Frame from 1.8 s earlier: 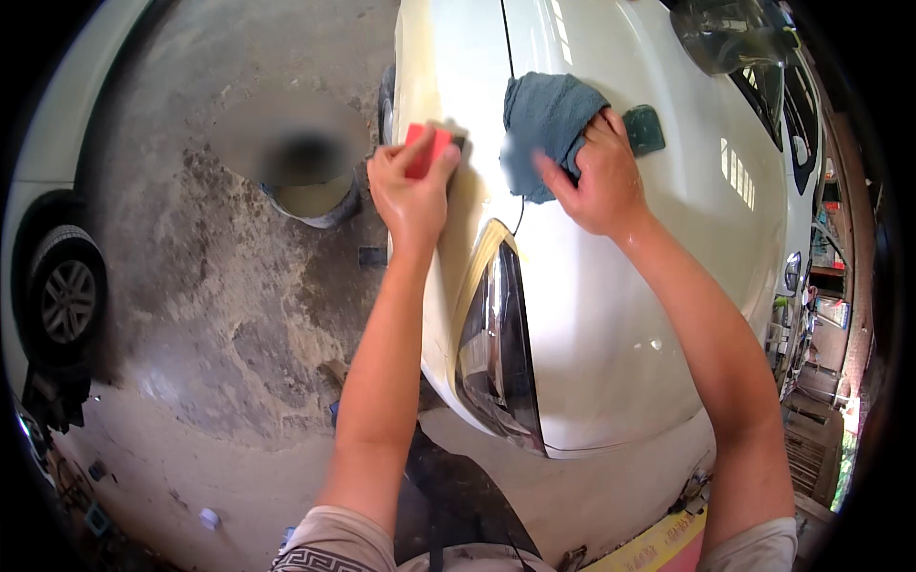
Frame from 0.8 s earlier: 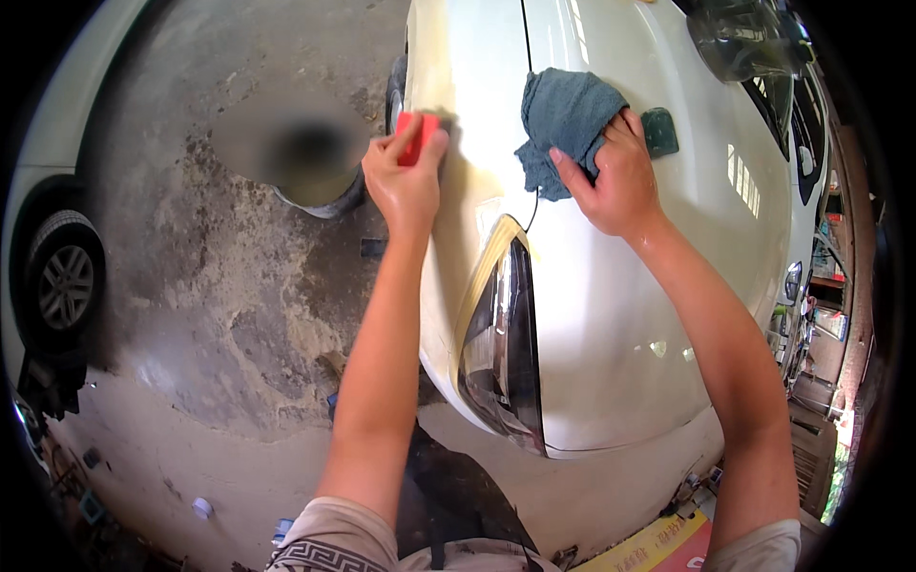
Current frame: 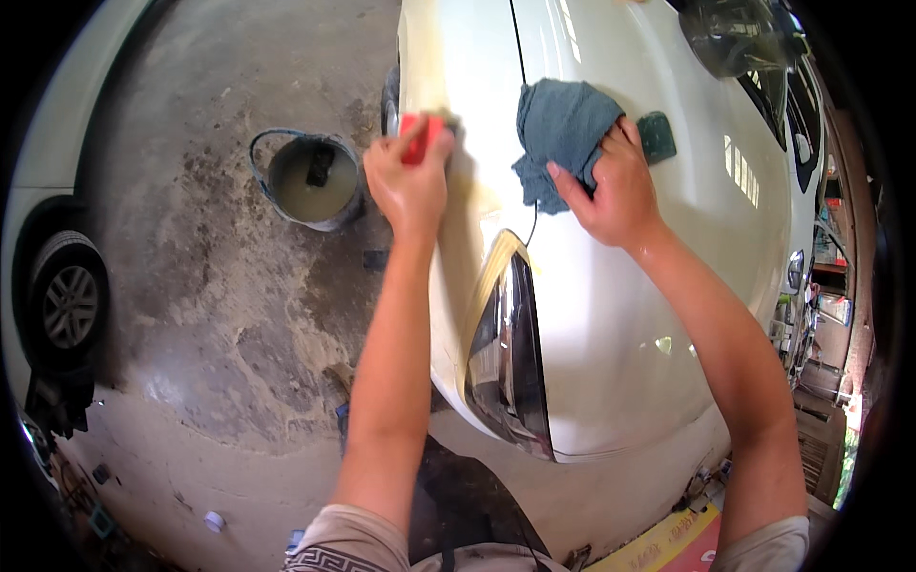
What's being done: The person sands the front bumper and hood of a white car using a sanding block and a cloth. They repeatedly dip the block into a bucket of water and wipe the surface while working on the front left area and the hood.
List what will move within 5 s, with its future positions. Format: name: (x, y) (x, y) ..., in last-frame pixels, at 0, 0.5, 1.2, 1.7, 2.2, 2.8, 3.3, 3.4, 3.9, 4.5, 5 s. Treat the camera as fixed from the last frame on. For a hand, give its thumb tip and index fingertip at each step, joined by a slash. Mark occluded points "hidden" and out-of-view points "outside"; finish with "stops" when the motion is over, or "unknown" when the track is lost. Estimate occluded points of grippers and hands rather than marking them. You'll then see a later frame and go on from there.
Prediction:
red sanding block: (421, 139) (443, 134) (476, 212) (437, 170) (416, 146) (421, 169) (451, 228) (464, 262) (466, 235) (465, 129) (466, 163)
blue-grey cloth: (563, 137) (564, 136) (567, 141) (565, 136) (566, 137) (566, 137) (574, 140) (578, 140) (579, 141) (583, 152) (581, 148)
left hand: (456, 152)/(433, 134) (473, 151)/(448, 130) (499, 204)/(477, 177) (465, 175)/(439, 152) (448, 161)/(425, 147) (453, 175)/(428, 157) (474, 228)/(449, 206) (486, 256)/(461, 232) (490, 227)/(466, 204) (497, 143)/(469, 115) (494, 182)/(476, 151)
right hand: (558, 168)/(561, 143) (560, 169)/(563, 144) (560, 170)/(565, 147) (557, 167)/(562, 144) (560, 168)/(561, 143) (562, 167)/(565, 145) (569, 171)/(566, 148) (571, 170)/(568, 146) (578, 173)/(569, 147) (583, 174)/(581, 140) (583, 172)/(582, 142)

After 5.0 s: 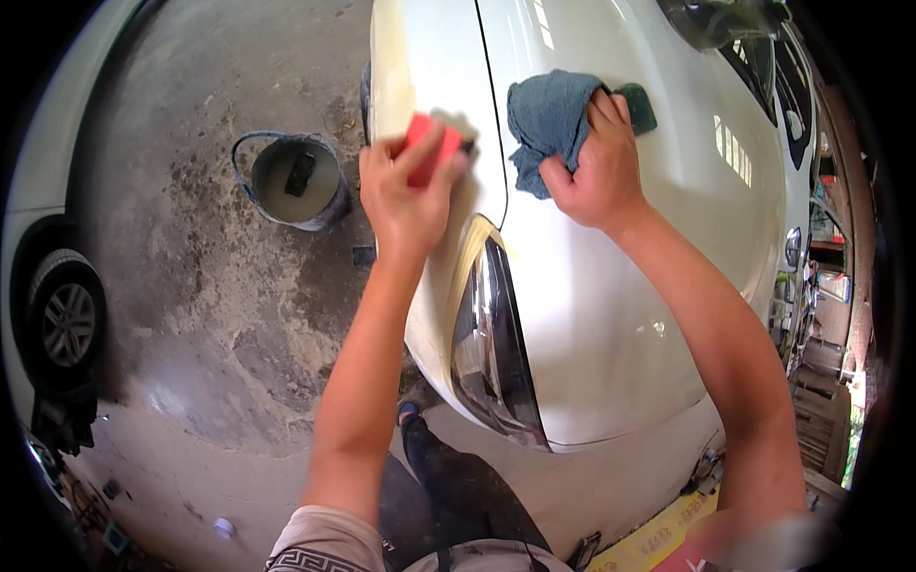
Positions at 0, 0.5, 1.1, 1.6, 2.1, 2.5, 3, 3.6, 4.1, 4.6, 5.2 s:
red sanding block: (434, 150) (439, 218) (441, 198) (445, 204) (444, 187) (435, 168) (450, 212) (433, 231) (410, 216) (409, 231) (390, 209)
blue-grey cloth: (551, 124) (540, 131) (544, 134) (547, 131) (544, 131) (549, 129) (567, 123) (571, 128) (575, 111) (575, 100) (541, 343)
left hand: (464, 167)/(444, 136) (467, 224)/(453, 191) (473, 217)/(455, 183) (477, 210)/(460, 179) (473, 212)/(456, 180) (468, 184)/(447, 154) (471, 221)/(448, 193) (447, 229)/(424, 207) (435, 216)/(410, 195) (433, 231)/(407, 210) (417, 217)/(391, 201)
right hand: (554, 149)/(551, 118) (533, 164)/(535, 131) (546, 173)/(540, 142) (551, 167)/(539, 128) (549, 166)/(533, 130) (551, 159)/(536, 122) (558, 151)/(548, 109) (558, 152)/(556, 103) (564, 134)/(578, 76) (560, 122)/(571, 76) (539, 363)/(530, 330)

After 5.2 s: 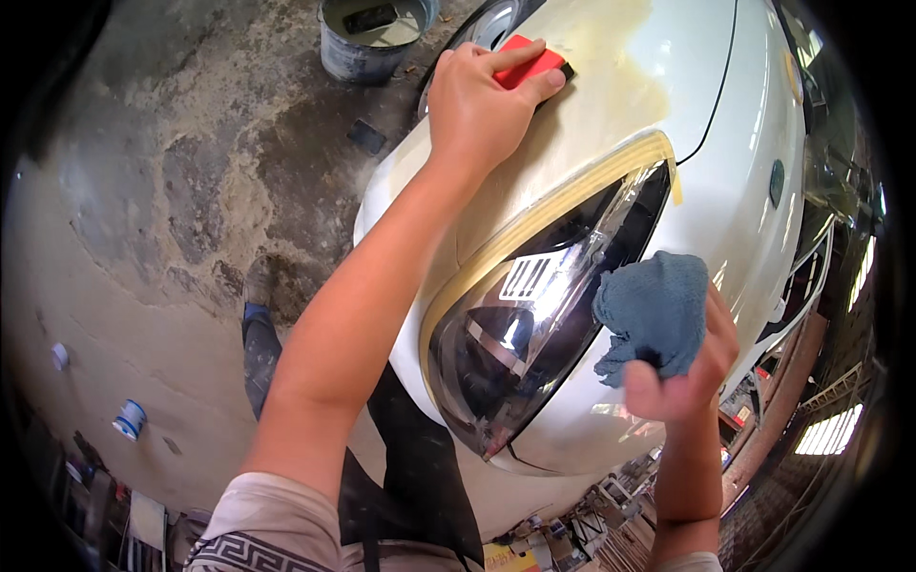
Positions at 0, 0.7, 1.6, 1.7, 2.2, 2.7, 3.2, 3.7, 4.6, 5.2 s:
red sanding block: (530, 66) (507, 172) (491, 189) (494, 172) (498, 122) (489, 107) (490, 65) (502, 84) (489, 61) (496, 106)
blue-grey cloth: (653, 315) (607, 313) (594, 292) (604, 286) (582, 262) (577, 327) (583, 322) (601, 329) (596, 331) (604, 343)
left hand: (557, 94)/(530, 62) (541, 196)/(528, 150) (526, 202)/(508, 161) (528, 189)/(509, 150) (527, 143)/(502, 106) (520, 128)/(499, 96) (514, 93)/(488, 67) (530, 112)/(504, 81) (516, 82)/(493, 60) (521, 134)/(501, 104)
right hand: (631, 339)/(647, 293) (576, 330)/(588, 301) (574, 308)/(574, 273) (582, 304)/(589, 262) (596, 288)/(586, 231) (565, 316)/(588, 311) (565, 307)/(590, 303) (574, 313)/(581, 297) (573, 321)/(575, 308) (574, 333)/(581, 321)

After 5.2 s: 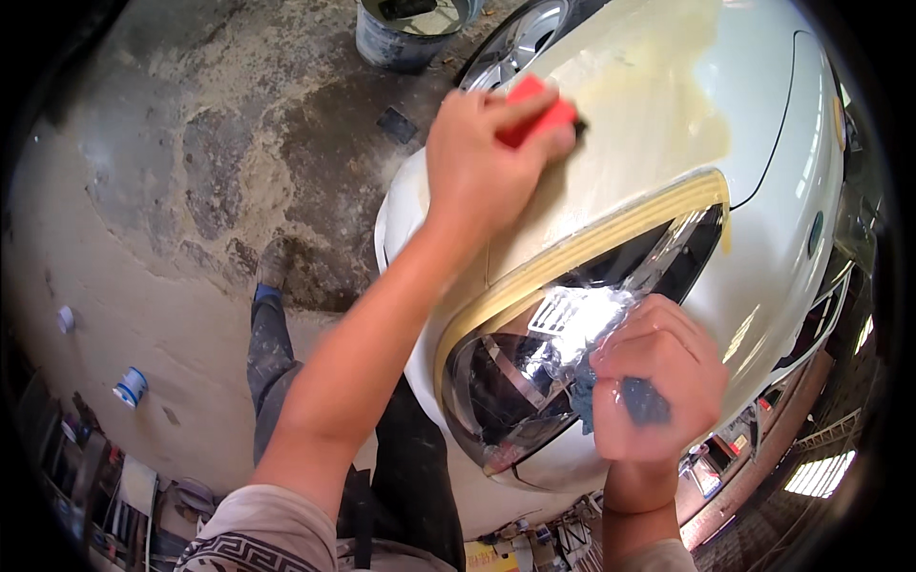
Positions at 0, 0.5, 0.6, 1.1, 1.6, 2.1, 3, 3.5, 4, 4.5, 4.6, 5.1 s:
red sanding block: (538, 114) (523, 147) (508, 229) (492, 235) (482, 230) (508, 222) (550, 194) (549, 195) (577, 173) (568, 179) (568, 93) (563, 90)
blue-grey cloth: (627, 396) (626, 396) (628, 396) (631, 399) (633, 397) (638, 393) (648, 386) (654, 387) (650, 391) (653, 388) stops
left hand: (564, 148)/(544, 112) (551, 171)/(533, 132) (540, 245)/(527, 197) (523, 248)/(507, 200) (514, 242)/(501, 199) (544, 239)/(532, 194) (580, 204)/(566, 160) (577, 206)/(563, 158) (610, 187)/(595, 142) (593, 195)/(582, 149) (593, 130)/(579, 88) (584, 122)/(567, 81)
right hand: (597, 379)/(609, 372) (606, 375)/(613, 368) (608, 377)/(615, 368) (599, 381)/(615, 369) (607, 375)/(616, 367) (627, 366)/(629, 365) (621, 364)/(635, 358) (630, 360)/(642, 358) (619, 363)/(640, 358) (624, 361)/(642, 356) (622, 362)/(641, 358) (640, 358)/(645, 356)

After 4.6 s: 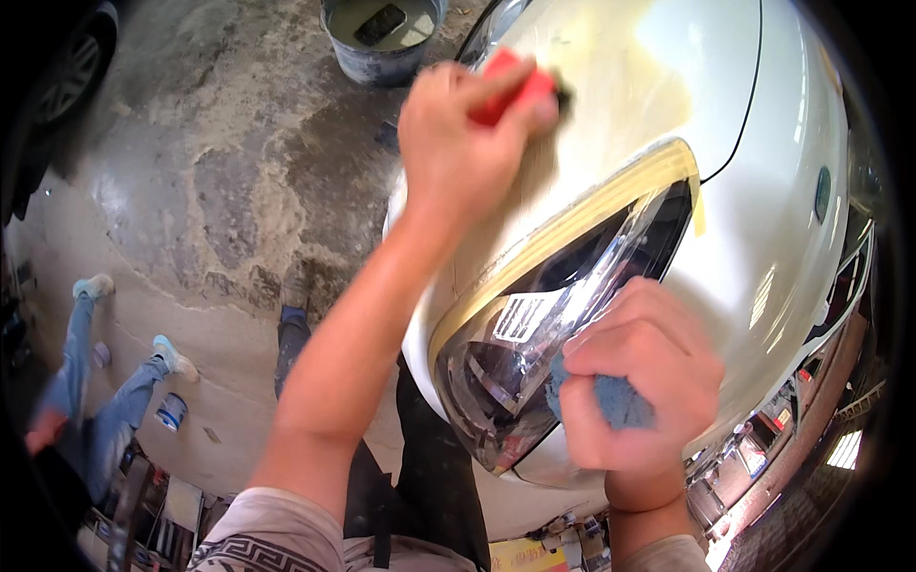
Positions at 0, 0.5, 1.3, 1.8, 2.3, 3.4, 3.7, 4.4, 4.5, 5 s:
red sanding block: (512, 89) (508, 87) (470, 20) (213, 267) (176, 320) (105, 389) hidden hidden hidden hidden
blue-grey cloth: (610, 398) (615, 398) (605, 336) (463, 251) (582, 19) (395, 458) (362, 477) (328, 132) (325, 68) outside
left hand: (545, 121)/(523, 80) (534, 115)/(511, 75) (485, 16)/(460, 4) (207, 246)/(207, 237) (167, 296)/(171, 288) (31, 322)/(86, 325) unknown
right hand: (579, 365)/(588, 363) (597, 361)/(591, 361) (569, 314)/(586, 283) (473, 271)/(465, 230) (578, 34)/(578, 17) (376, 457)/(393, 445) (367, 470)/(369, 469) (335, 159)/(341, 164) (350, 79)/(356, 85) outside

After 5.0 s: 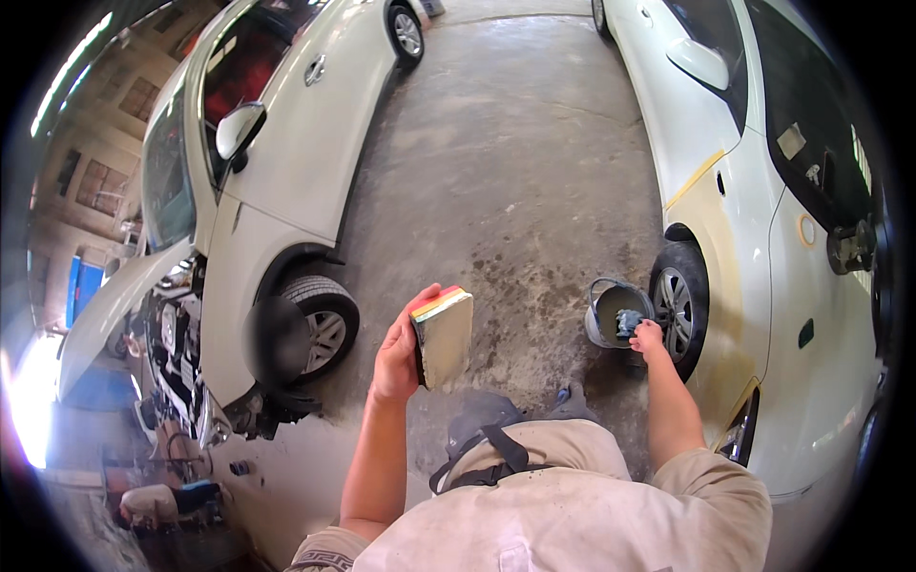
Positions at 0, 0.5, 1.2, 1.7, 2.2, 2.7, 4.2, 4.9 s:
red sanding block: (442, 336) (459, 208) (527, 185) (584, 185) (596, 186) (572, 142) (673, 267) (575, 291)
left hand: (404, 323)/(432, 286) (450, 225)/(471, 181) (518, 141)/(559, 165) (579, 143)/(595, 145) (604, 159)/(621, 156) (588, 118)/(601, 128) (699, 277)/(676, 293) (604, 295)/(609, 288)
right hand: (637, 326)/(637, 321) (491, 258)/(482, 212) (587, 247)/(613, 227) (582, 237)/(595, 210) (644, 209)/(663, 182) (675, 287)/(674, 294) (668, 299)/(679, 300) (569, 312)/(574, 313)

